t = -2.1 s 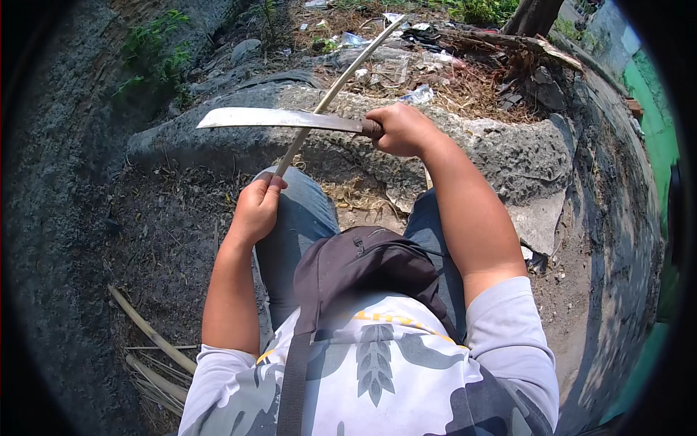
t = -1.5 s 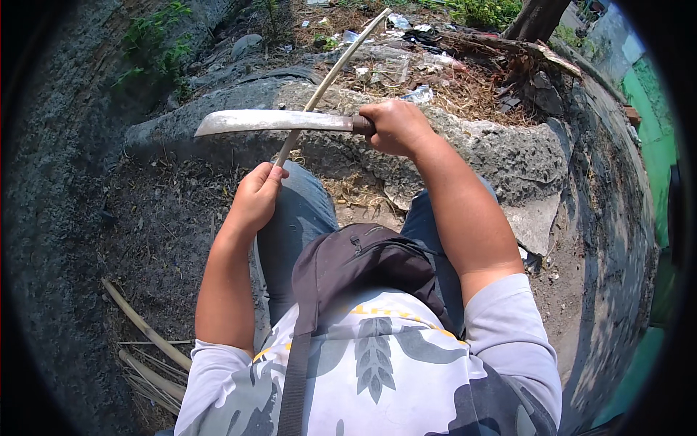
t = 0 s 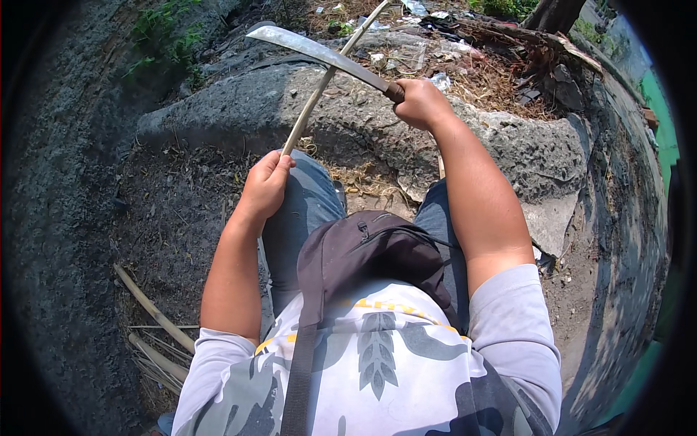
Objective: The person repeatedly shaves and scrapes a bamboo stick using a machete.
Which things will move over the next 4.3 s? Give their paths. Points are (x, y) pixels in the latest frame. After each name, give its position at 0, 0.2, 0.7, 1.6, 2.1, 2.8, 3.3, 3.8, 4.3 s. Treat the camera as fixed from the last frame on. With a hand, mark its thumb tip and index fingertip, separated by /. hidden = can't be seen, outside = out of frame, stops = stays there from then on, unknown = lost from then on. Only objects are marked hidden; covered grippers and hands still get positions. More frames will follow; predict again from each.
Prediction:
machete with wooden handle: (331, 57) (352, 46) (334, 55) (325, 63) (379, 38) (299, 117) (297, 109) (305, 86) (297, 102)
long thin bamboo stick: (325, 81) (328, 77) (323, 75) (336, 89) (334, 86) (333, 88) (333, 88) (331, 82) (334, 94)
right hand: (401, 105)/(395, 93) (405, 108)/(400, 100) (410, 104)/(403, 92) (391, 113)/(384, 103) (415, 103)/(412, 97) (392, 132)/(379, 124) (372, 136)/(372, 124) (377, 122)/(383, 109) (361, 136)/(369, 123)

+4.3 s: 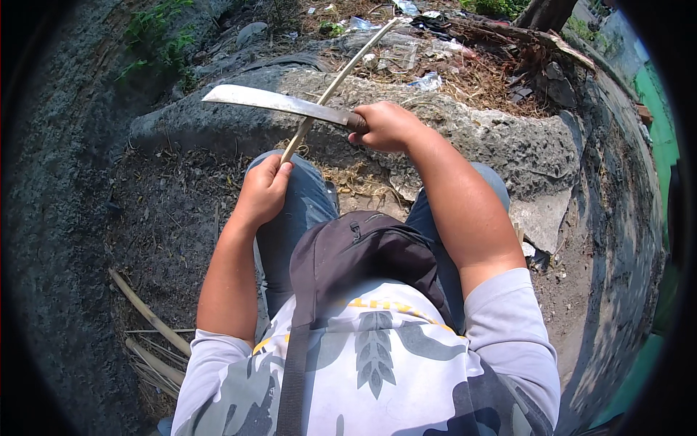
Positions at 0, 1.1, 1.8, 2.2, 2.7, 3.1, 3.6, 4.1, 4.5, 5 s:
machete with wooden handle: (290, 104) (289, 97) (300, 85) (354, 46) (295, 98) (292, 99) (289, 111) (367, 49) (292, 104) (267, 132)
left hand: (288, 163)/(290, 168) (284, 161)/(289, 168) (286, 163)/(289, 166) (290, 164)/(290, 167) (292, 171)/(286, 173) (298, 172)/(289, 169) (297, 170)/(288, 169) (302, 174)/(292, 173) (302, 172)/(292, 171) (296, 174)/(288, 170)
right hand: (354, 137)/(362, 124) (363, 133)/(366, 121) (367, 127)/(373, 115) (390, 109)/(397, 101) (380, 127)/(368, 118) (371, 128)/(370, 118) (375, 129)/(370, 123) (398, 112)/(403, 108) (367, 132)/(370, 119) (355, 142)/(351, 131)

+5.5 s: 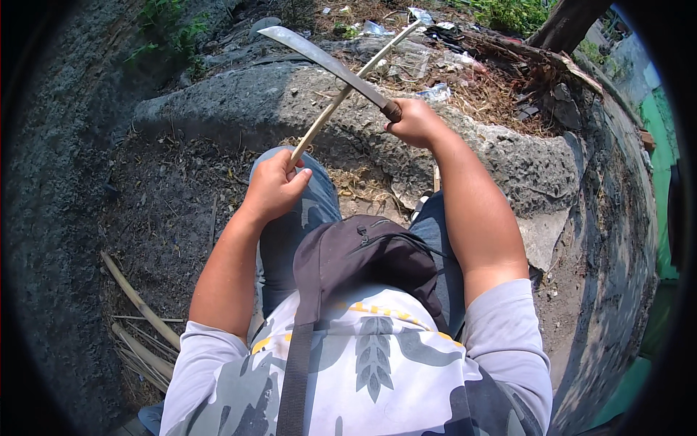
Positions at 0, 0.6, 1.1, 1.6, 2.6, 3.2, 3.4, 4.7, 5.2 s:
machete with wooden handle: (335, 66) (291, 118) (320, 81) (299, 112) (319, 88) (358, 52) (356, 53) (289, 123) (325, 76)
left hand: (308, 172)/(299, 168) (308, 173)/(299, 169) (309, 166)/(294, 174) (307, 163)/(294, 169) (303, 162)/(293, 168) (299, 158)/(289, 173) (302, 160)/(292, 172) (303, 167)/(293, 168) (306, 167)/(296, 168)
right hand: (386, 128)/(392, 118) (374, 142)/(372, 132) (384, 133)/(385, 122) (384, 142)/(375, 133) (385, 133)/(384, 121) (390, 118)/(398, 111) (386, 119)/(396, 111) (363, 148)/(367, 134) (377, 132)/(389, 123)

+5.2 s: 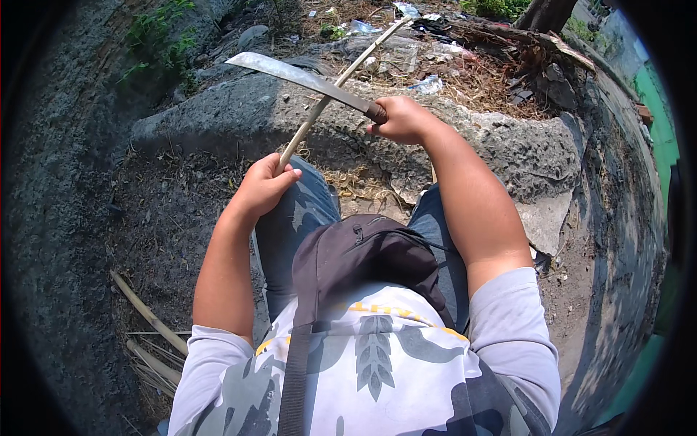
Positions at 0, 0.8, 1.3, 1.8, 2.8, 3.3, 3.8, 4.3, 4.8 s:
machete with wooden handle: (310, 81) (314, 69) (298, 88) (356, 41) (322, 73) (323, 74) (420, 49) (371, 86) (455, 25)
long thin bamboo stick: (328, 96) (320, 90) (320, 86) (326, 91) (332, 95) (338, 97) (330, 86) (317, 79) (333, 77)
left hand: (300, 172)/(290, 174) (297, 176)/(286, 175) (291, 178)/(281, 177) (297, 179)/(286, 176) (289, 185)/(279, 179) (293, 189)/(286, 183) (288, 189)/(279, 185) (288, 177)/(279, 180) (291, 173)/(287, 180)
right hand: (368, 130)/(379, 121) (379, 118)/(383, 108) (372, 123)/(380, 112) (394, 109)/(399, 98) (392, 113)/(391, 98) (400, 116)/(390, 105) (416, 98)/(421, 93) (413, 122)/(417, 117) (435, 72)/(442, 75)

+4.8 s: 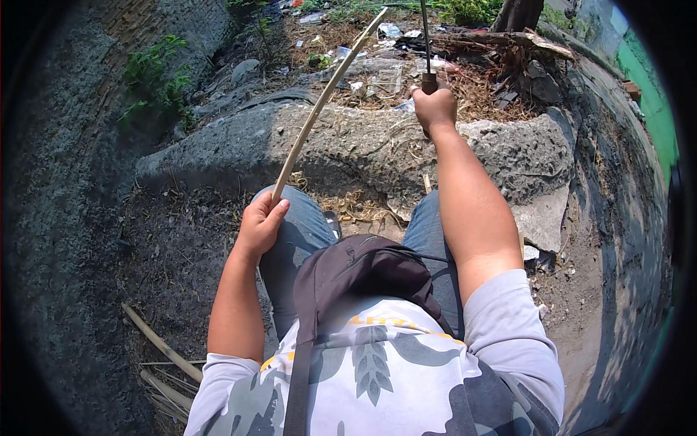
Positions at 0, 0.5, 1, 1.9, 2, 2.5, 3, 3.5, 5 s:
machete with wooden handle: (427, 41) (292, 108) (292, 114) (291, 132) (287, 133) (282, 144) (281, 152) (297, 122) (294, 124)
long thin bamboo stick: (317, 108) (317, 112) (319, 120) (319, 125) (315, 125) (319, 128) (320, 134) (320, 129) (320, 127)
right hand: (413, 90)/(422, 92) (377, 128)/(370, 119) (373, 138)/(365, 132) (374, 146)/(364, 139) (371, 147)/(361, 141) (366, 150)/(356, 142) (361, 154)/(352, 146) (375, 143)/(367, 137) (379, 139)/(372, 132)

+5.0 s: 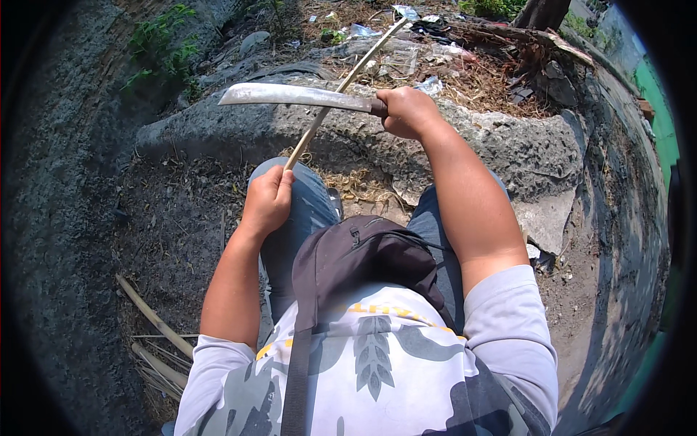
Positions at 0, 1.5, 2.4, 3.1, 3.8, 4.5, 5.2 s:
machete with wooden handle: (305, 96) (328, 85) (298, 104) (294, 102) (295, 113) (316, 75) (362, 39)
right hand: (393, 119)/(385, 111) (407, 115)/(399, 110) (385, 126)/(377, 119) (378, 126)/(371, 120) (381, 130)/(371, 125) (392, 117)/(384, 109) (408, 102)/(406, 95)

